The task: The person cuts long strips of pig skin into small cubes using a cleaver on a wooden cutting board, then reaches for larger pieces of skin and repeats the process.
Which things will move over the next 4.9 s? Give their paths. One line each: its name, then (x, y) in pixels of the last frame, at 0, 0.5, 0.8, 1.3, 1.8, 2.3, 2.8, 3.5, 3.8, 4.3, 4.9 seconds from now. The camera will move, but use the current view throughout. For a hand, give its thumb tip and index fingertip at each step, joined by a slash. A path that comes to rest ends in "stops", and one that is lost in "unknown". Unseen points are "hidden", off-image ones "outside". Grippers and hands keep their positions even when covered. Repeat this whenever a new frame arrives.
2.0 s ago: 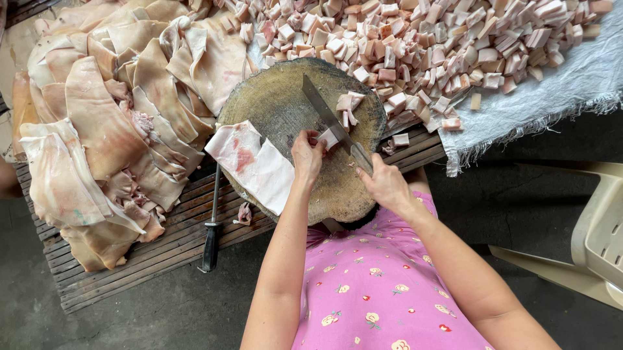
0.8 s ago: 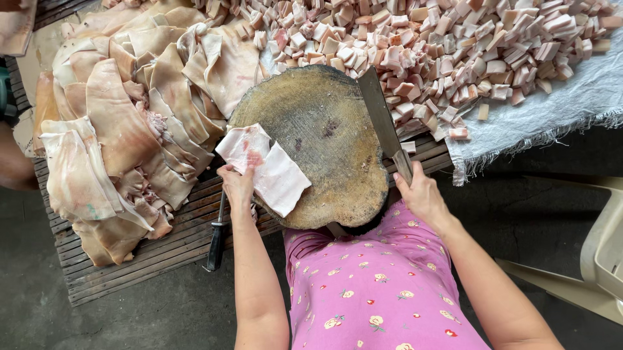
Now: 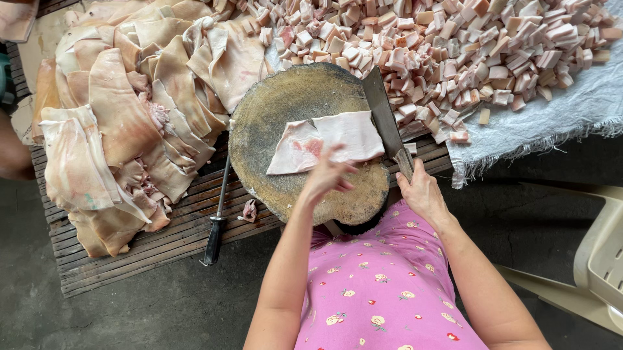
steel cleaver: (385, 119) (388, 115) (353, 109) (338, 126) (340, 119) (329, 121) (318, 113) (341, 101) (325, 142) (325, 137) (316, 147)
white pig skin slab with red stain: (326, 142) (336, 141) (316, 147) (314, 146) (308, 155) (322, 149) (305, 170) (321, 155) (314, 164) (301, 158) (310, 157)
left hand: (338, 162)/(331, 145) (303, 144)/(299, 143) (276, 152)/(273, 155) (277, 158)/(274, 157) (277, 163)/(276, 161) (288, 156)/(287, 154) (281, 171)/(279, 167) (296, 153)/(297, 153) (294, 161)/(296, 155) (284, 152)/(285, 152) (299, 154)/(289, 153)
right hand: (398, 172)/(411, 165) (398, 169)/(411, 166) (376, 167)/(387, 159) (362, 182)/(375, 173) (365, 167)/(375, 161) (352, 178)/(366, 172) (342, 155)/(353, 149) (354, 187)/(367, 174) (348, 184)/(361, 177) (353, 186)/(363, 178) (339, 190)/(352, 183)

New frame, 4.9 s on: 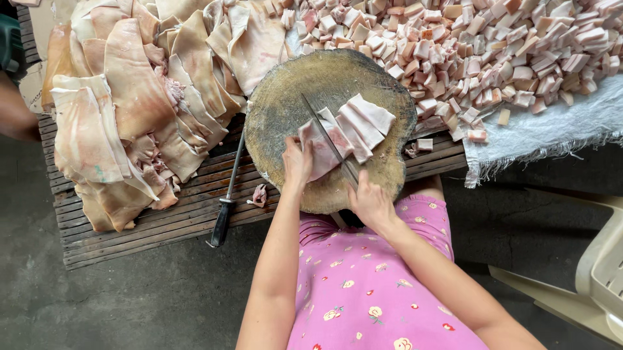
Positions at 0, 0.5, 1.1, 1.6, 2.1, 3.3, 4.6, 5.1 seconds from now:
steel cleaver: (328, 138) (308, 107) (337, 130) (317, 125) (303, 114) (376, 131) (378, 113) (363, 117)
tapered pig skin strip: hidden hidden hidden hidden hidden (267, 141) (354, 121) (352, 121)
pinkish tan pig skin strip: (353, 139) (353, 139) (353, 139) (353, 139) (353, 139) (344, 134) (300, 148) (300, 148)
left hand: (309, 144)/(299, 142) (312, 142)/(309, 139) (307, 132)/(308, 129) (288, 156)/(281, 146) (316, 152)/(310, 148) (269, 147)/(261, 136) (338, 115)/(337, 112) (340, 118)/(337, 117)
right hand: (347, 183)/(361, 176) (332, 154)/(344, 142) (361, 179)/(371, 172) (343, 189)/(355, 179) (328, 160)/(339, 152) (390, 183)/(400, 180) (394, 169)/(402, 165) (380, 165)/(392, 159)

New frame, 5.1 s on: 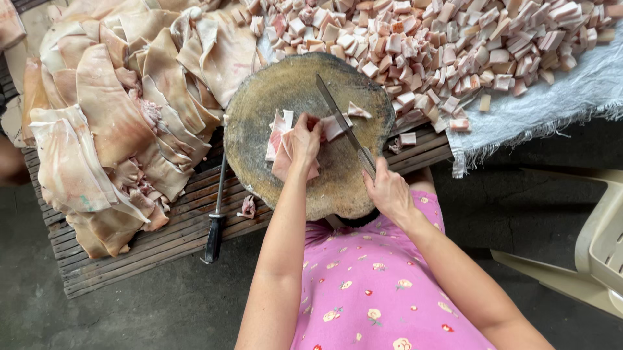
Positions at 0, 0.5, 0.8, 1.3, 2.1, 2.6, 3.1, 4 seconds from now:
steel cleaver: (342, 122) (328, 83) (333, 120) (387, 88) (364, 133) (373, 124) (345, 115) (352, 98)
long pale pig skin strip: hidden hidden hidden hidden (303, 162) (325, 128) (330, 125) (326, 129)
left hand: (320, 123)/(318, 123) (315, 120)/(314, 112) (319, 124)/(316, 118) (335, 128)/(324, 115) (299, 152)/(299, 145) (310, 148)/(303, 120) (314, 135)/(307, 128) (318, 129)/(318, 126)
right hand: (365, 169)/(377, 162) (363, 165)/(374, 148) (363, 169)/(376, 162) (397, 159)/(405, 154) (390, 184)/(400, 179) (392, 180)/(403, 176) (364, 167)/(377, 159) (379, 159)/(387, 153)

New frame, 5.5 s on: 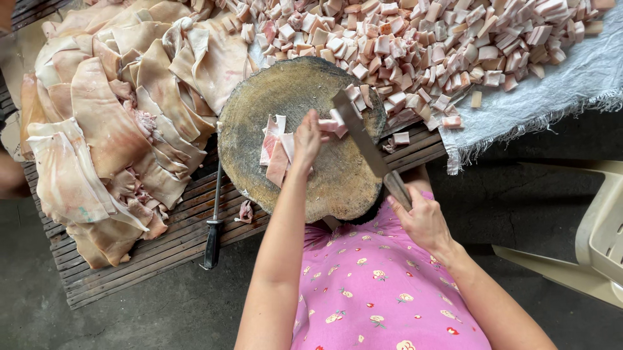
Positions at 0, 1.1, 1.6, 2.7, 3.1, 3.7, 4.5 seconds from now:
steel cleaver: (365, 141) (379, 117) (377, 118) (339, 126) (334, 74) (343, 143) (382, 114)
pale pink pig skin strip: hidden (306, 132) (333, 130) (335, 132) (331, 130) (329, 128) hidden
pinkish tan pig skin strip: (277, 163) (277, 163) (277, 163) (277, 163) (277, 163) (290, 149) (309, 128)
left hand: (313, 114)/(318, 116) (310, 138)/(312, 129) (319, 140)/(311, 133) (321, 135)/(319, 134) (320, 134)/(317, 129) (293, 147)/(280, 136) (304, 145)/(305, 143)
right hand: (391, 200)/(399, 192) (393, 172)/(407, 165) (389, 169)/(401, 165) (362, 169)/(376, 163) (364, 158)/(372, 150) (380, 189)/(388, 176) (395, 169)/(407, 164)

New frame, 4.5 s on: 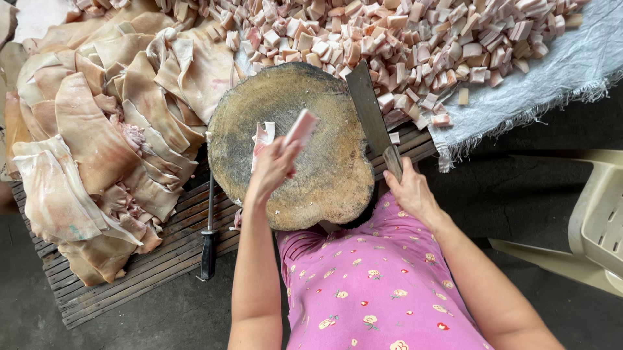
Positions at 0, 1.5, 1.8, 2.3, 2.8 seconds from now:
steel cleaver: (371, 115) (327, 126) (311, 80) (330, 123) (366, 104)
pinkish tan pig skin strip: (300, 131) (323, 133) (320, 130) (316, 135) (333, 119)
left hand: (296, 148)/(296, 146) (306, 141)/(304, 140) (306, 138)/(306, 135) (305, 137)/(302, 134) (335, 128)/(330, 126)
right hand: (386, 168)/(398, 162) (354, 170)/(367, 163) (353, 157)/(362, 145) (362, 175)/(369, 170) (386, 173)/(397, 162)

